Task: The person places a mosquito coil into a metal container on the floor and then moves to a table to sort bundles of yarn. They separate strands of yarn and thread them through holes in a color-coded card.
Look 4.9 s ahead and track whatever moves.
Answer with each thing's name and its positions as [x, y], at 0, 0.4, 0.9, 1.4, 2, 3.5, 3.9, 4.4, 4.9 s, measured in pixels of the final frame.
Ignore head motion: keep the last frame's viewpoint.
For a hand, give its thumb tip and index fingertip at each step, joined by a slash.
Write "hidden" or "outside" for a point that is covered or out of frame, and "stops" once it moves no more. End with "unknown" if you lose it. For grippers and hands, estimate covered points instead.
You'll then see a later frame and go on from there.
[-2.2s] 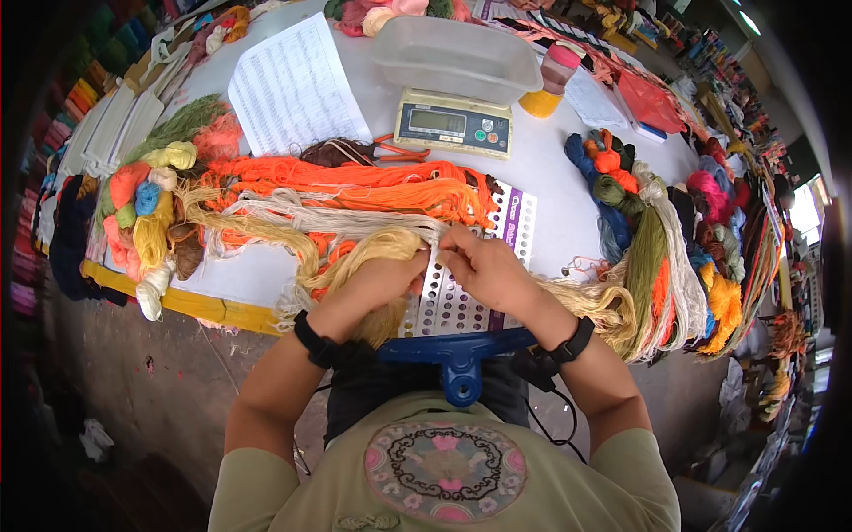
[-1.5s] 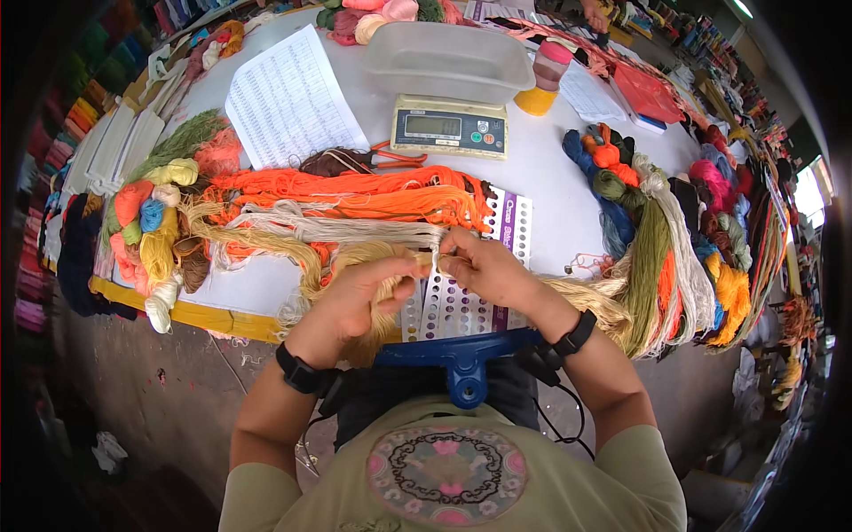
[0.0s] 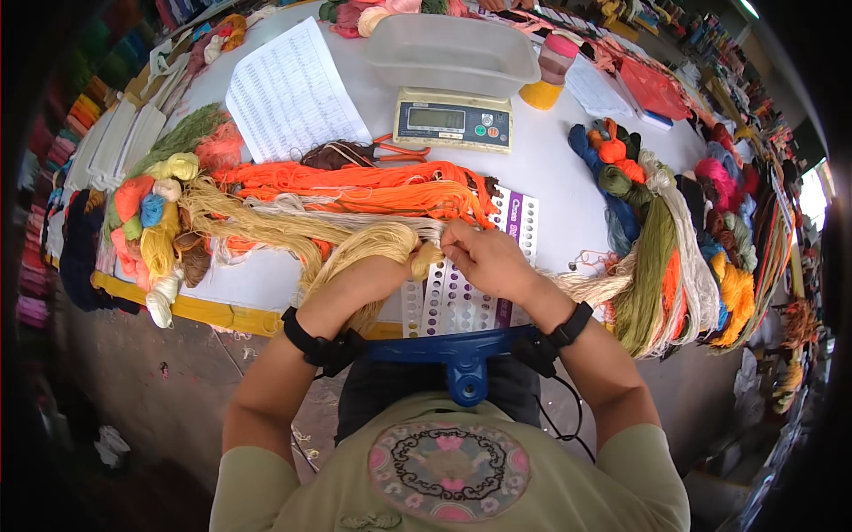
large golden yarn bundle: [369, 249] [350, 245] [375, 242] [370, 241] [291, 246] [361, 302] [378, 308] [383, 316] [388, 320]
thin bunch of golden yarn strands: [423, 258] [412, 258] [425, 252] [422, 257] [374, 253] hidden hidden hidden hidden
left hand: [426, 252]/[418, 250] [399, 249]/[393, 253] [429, 254]/[425, 246] [423, 261]/[417, 244] [336, 227]/[335, 236] [390, 266]/[429, 244] [357, 241]/[435, 237] [347, 244]/[443, 238] [377, 255]/[448, 243]
right hand: [452, 251]/[454, 244] [458, 248]/[458, 243] [445, 259]/[448, 245] [449, 261]/[452, 245] [442, 251]/[445, 246] [453, 263]/[438, 262] [467, 256]/[452, 267] [454, 266]/[434, 260] [436, 294]/[430, 292]

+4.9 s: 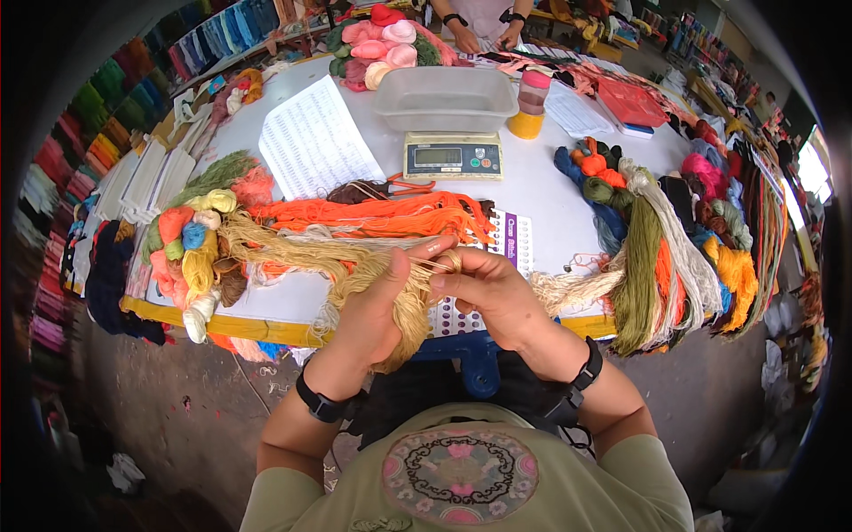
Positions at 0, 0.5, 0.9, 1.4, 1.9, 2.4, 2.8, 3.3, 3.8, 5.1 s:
large golden yarn bundle: [403, 303] [395, 282] [401, 296] [406, 296] [409, 296] [402, 289] [364, 314] [230, 344] [331, 288] [369, 281]
thin bunch of golden yarn strands: hidden hidden hidden hidden hidden hidden [512, 246] [623, 298] [600, 293] [602, 297]
left hand: [392, 246]/[447, 243] [423, 260]/[430, 236] [399, 251]/[436, 246] [389, 247]/[434, 240] [394, 247]/[441, 237] [421, 260]/[440, 245] [305, 272]/[318, 267] [109, 312]/[109, 320] [440, 264]/[447, 265] [456, 271]/[448, 286]
right hand: [440, 280]/[435, 280] [458, 259]/[454, 259] [439, 272]/[429, 256] [458, 252]/[449, 251] [447, 258]/[436, 251] [455, 264]/[437, 253] [564, 208]/[548, 201] [772, 239]/[764, 243] [479, 265]/[478, 263] [470, 266]/[473, 261]

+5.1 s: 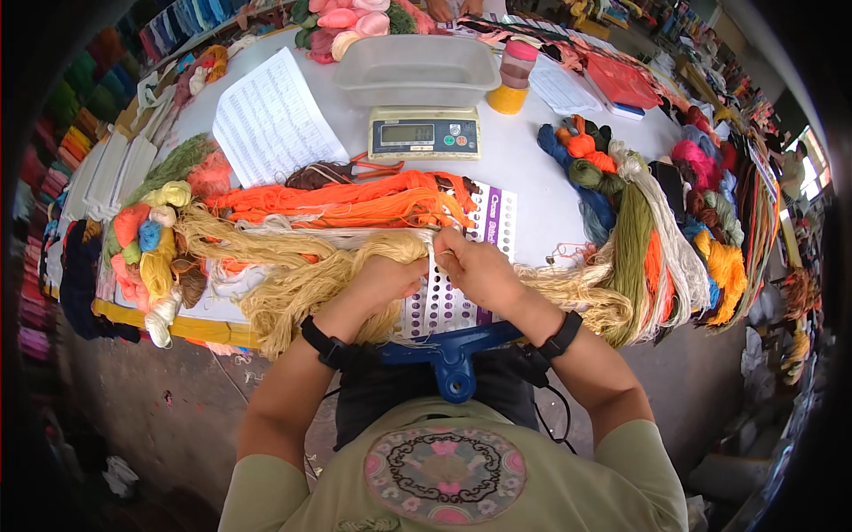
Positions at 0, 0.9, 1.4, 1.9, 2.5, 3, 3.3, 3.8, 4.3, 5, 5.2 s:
large golden yarn bundle: [333, 275] [322, 271] [320, 276] [348, 270] [293, 285] [316, 272] [243, 301] [281, 264] [267, 271] stops
thin bunch of golden yarn strands: [588, 295] [576, 290] [572, 294] [423, 256] [401, 258] [394, 256] [339, 255] hidden hidden hidden hidden
left hand: [428, 261]/[419, 278] [378, 246]/[382, 257] [399, 254]/[402, 259] [428, 269]/[437, 267] [369, 239]/[379, 242] [372, 268]/[354, 251] [234, 232]/[238, 239] [294, 262]/[302, 265] stops
right hand: [443, 257]/[447, 251] [445, 263]/[449, 254] [441, 263]/[449, 251] [436, 267]/[439, 255] [433, 260]/[446, 251] [446, 249]/[445, 247] [446, 252]/[444, 249] [570, 276]/[563, 267] [592, 267]/[582, 258] stops

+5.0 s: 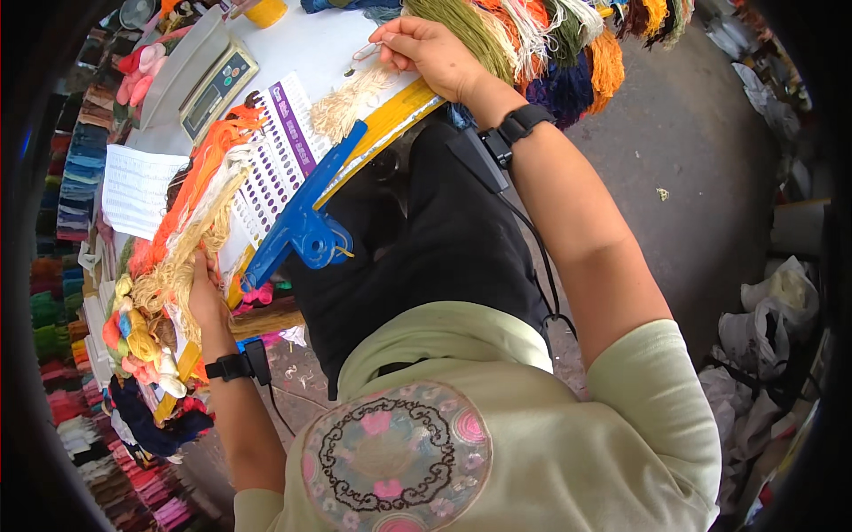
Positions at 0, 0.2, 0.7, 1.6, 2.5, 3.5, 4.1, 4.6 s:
large golden yarn bundle: [180, 282] [178, 280] [186, 289] [170, 230] [182, 227] [188, 222] [193, 222] [195, 220]
small metal threading hook: [366, 52] [361, 47] [346, 68] hidden hidden hidden hidden hidden
left hand: [196, 252]/[206, 248] [193, 253]/[205, 251] [137, 267]/[172, 241] [149, 191]/[176, 159] [141, 205]/[186, 152] [147, 204]/[196, 159] [156, 195]/[201, 153] [153, 206]/[196, 164]
right hand: [385, 41]/[369, 42] [384, 37]/[369, 40] [360, 66]/[355, 68] [179, 164]/[179, 166] [195, 179]/[197, 179] [202, 149]/[201, 157] [202, 179]/[199, 180] [209, 156]/[205, 159]

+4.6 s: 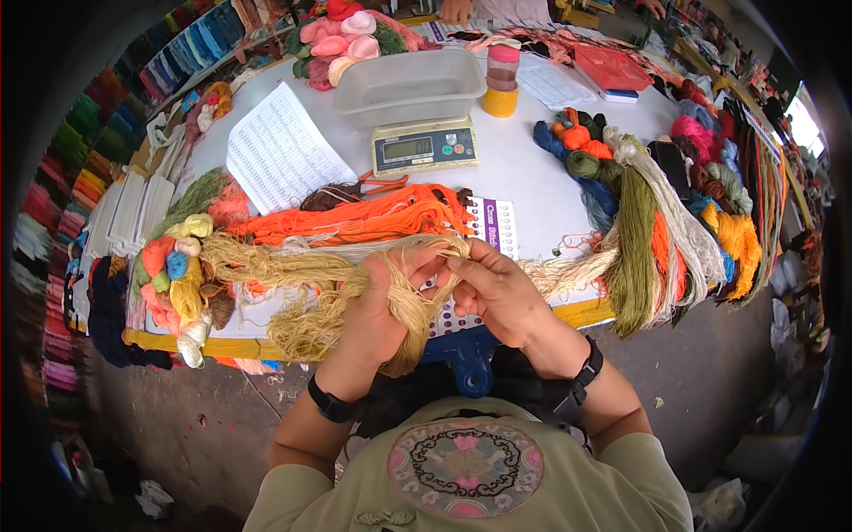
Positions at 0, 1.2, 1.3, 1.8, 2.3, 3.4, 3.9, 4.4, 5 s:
large golden yarn bundle: [406, 306] [408, 306] [408, 305] [409, 303] [392, 300] [323, 350] [299, 339] [290, 328] [378, 299]
thin bunch of golden yarn strands: hidden hidden hidden hidden hidden [571, 333] [559, 319] [556, 288] [550, 294]
left hand: [371, 258]/[428, 249] [406, 260]/[456, 244] [400, 259]/[449, 247] [401, 260]/[439, 247] [423, 285]/[444, 251] [145, 290]/[150, 282] [138, 259]/[148, 269] [157, 256]/[172, 270] [426, 295]/[422, 287]
right hand: [456, 264]/[442, 256] [440, 279]/[431, 274] [449, 269]/[437, 265] [448, 267]/[434, 265] [436, 278]/[430, 278] [672, 307]/[670, 321] [701, 278]/[697, 289] [728, 252]/[725, 260] [464, 292]/[464, 284]

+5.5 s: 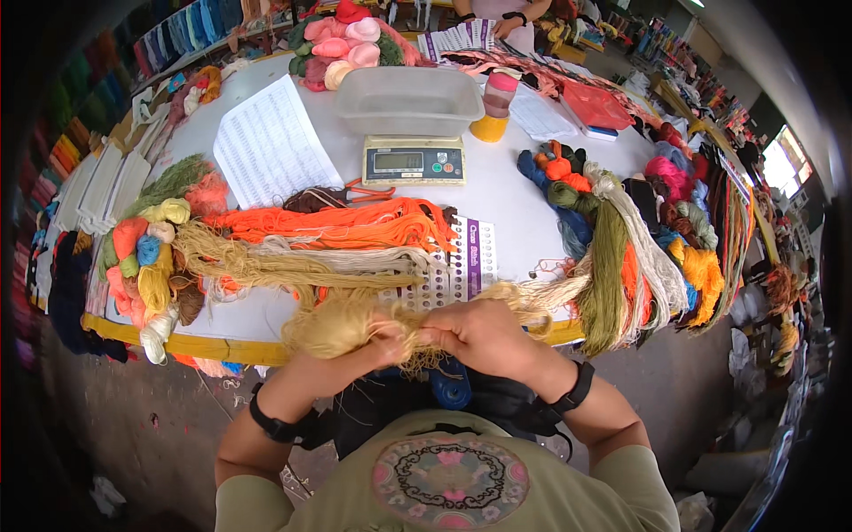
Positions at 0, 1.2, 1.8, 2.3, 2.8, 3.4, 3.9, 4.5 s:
large golden yarn bundle: [343, 323] [227, 376] [198, 356] [376, 341] [367, 339] [217, 368] [177, 363] [393, 336]
thin bunch of golden yarn strands: [513, 306] [615, 365] [600, 369] [557, 348] [441, 356] [613, 370] [651, 373] [479, 369]
left hand: [374, 336]/[378, 332] [71, 277]/[80, 280] [116, 219]/[125, 208] [436, 347]/[431, 336] [403, 344]/[406, 350] [99, 309]/[100, 310] [110, 304]/[112, 290] [470, 356]/[474, 318]
right hand: [455, 318]/[449, 312] [741, 294]/[741, 293] [730, 261]/[728, 257] [456, 345]/[460, 338] [468, 329]/[467, 324] [720, 321]/[719, 321] [681, 357]/[680, 347] [461, 338]/[457, 327]

